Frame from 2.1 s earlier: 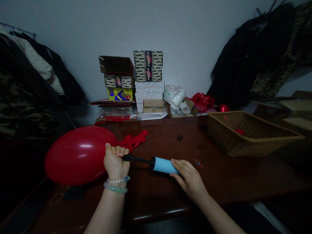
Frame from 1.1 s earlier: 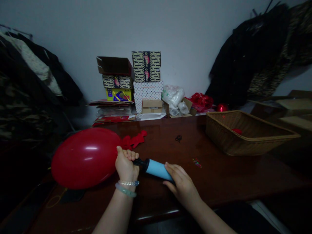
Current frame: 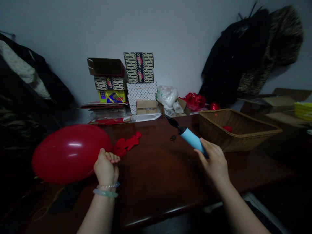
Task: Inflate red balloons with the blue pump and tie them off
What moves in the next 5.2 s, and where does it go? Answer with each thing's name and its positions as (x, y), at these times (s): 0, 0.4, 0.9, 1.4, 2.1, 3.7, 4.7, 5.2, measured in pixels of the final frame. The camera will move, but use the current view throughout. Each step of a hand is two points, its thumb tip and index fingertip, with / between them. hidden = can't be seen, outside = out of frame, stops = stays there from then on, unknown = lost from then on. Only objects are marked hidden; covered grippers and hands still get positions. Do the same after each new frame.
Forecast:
red balloon: (72, 153) (106, 145) (117, 144) (127, 141) (132, 140) (177, 133) (167, 156) (160, 149)
blue hand pump: (192, 140) (200, 144) (198, 149) (196, 151) (196, 151) (220, 160) stops
left hand: (105, 149)/(109, 160) (130, 148)/(132, 162) (139, 150)/(139, 165) (144, 152)/(143, 168) (148, 152)/(145, 169) (146, 148)/(147, 146) (128, 157)/(129, 166) (128, 158)/(127, 162)
right hand: (197, 151)/(199, 139) (206, 151)/(206, 143) (204, 155)/(203, 148) (203, 157)/(201, 150) (196, 155)/(196, 148) (177, 158)/(175, 149) (204, 169)/(200, 134) (204, 163)/(190, 141)

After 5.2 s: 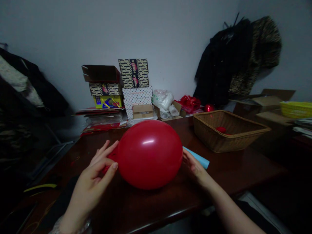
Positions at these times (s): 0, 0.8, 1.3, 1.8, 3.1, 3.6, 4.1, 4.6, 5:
red balloon: (150, 155) (138, 188) (136, 194) (138, 197) (126, 193) (129, 187) (132, 184) (133, 185) (122, 193)
blue hand pump: (194, 157) (188, 155) (186, 158) stops
left hand: (118, 166)/(118, 170) (114, 171)/(112, 175) (125, 173)/(127, 167) (133, 172)/(139, 166) (124, 171)/(127, 173) (125, 168)/(126, 173) (126, 167)/(127, 172) (127, 168)/(127, 173) (121, 171)/(121, 176)
right hand: (192, 166)/(180, 146) (184, 159)/(185, 147) (192, 164)/(191, 165) (188, 162)/(188, 164) (132, 162)/(131, 165) (143, 151)/(144, 154) (181, 155)/(181, 159) (146, 159)/(140, 153) (127, 166)/(126, 167)

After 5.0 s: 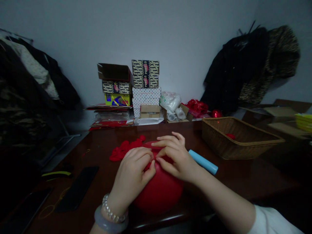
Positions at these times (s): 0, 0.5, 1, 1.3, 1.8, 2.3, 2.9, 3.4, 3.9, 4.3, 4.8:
red balloon: (157, 181) (159, 181) (158, 180) (159, 183) (157, 185) (170, 184) (161, 172) (159, 169) (156, 175) (158, 171) (154, 197)
small rubber band: hidden hidden (160, 158) (153, 149) (151, 150) hidden hidden hidden hidden hidden hidden
left hand: (152, 162)/(153, 166) (153, 162)/(155, 165) (151, 161)/(152, 166) (154, 163)/(155, 169) (152, 164)/(151, 169) (151, 164)/(154, 164) (149, 168)/(152, 168) (150, 169)/(151, 164) (144, 165)/(152, 163) (144, 169)/(144, 174) (148, 161)/(154, 156)
right hand: (160, 158)/(159, 159) (160, 158)/(158, 160) (160, 160)/(160, 160) (161, 156)/(160, 156) (151, 167)/(146, 151) (150, 172)/(145, 149) (149, 167)/(144, 154) (154, 162)/(150, 163) (154, 168)/(148, 169) (160, 164)/(154, 166) (157, 158)/(154, 158)

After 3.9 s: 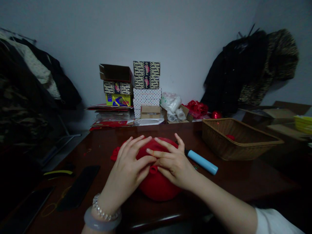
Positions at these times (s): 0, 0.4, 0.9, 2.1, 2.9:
red balloon: (160, 172) (162, 168) (159, 192) (154, 193) (156, 191)
left hand: (148, 163)/(155, 161) (148, 166)/(148, 171) (152, 158)/(158, 154) (155, 158)/(157, 153) (148, 155)/(150, 154)
right hand: (157, 165)/(151, 167) (163, 161)/(157, 163) (160, 155)/(158, 156) (154, 156)/(154, 163) (154, 159)/(156, 153)

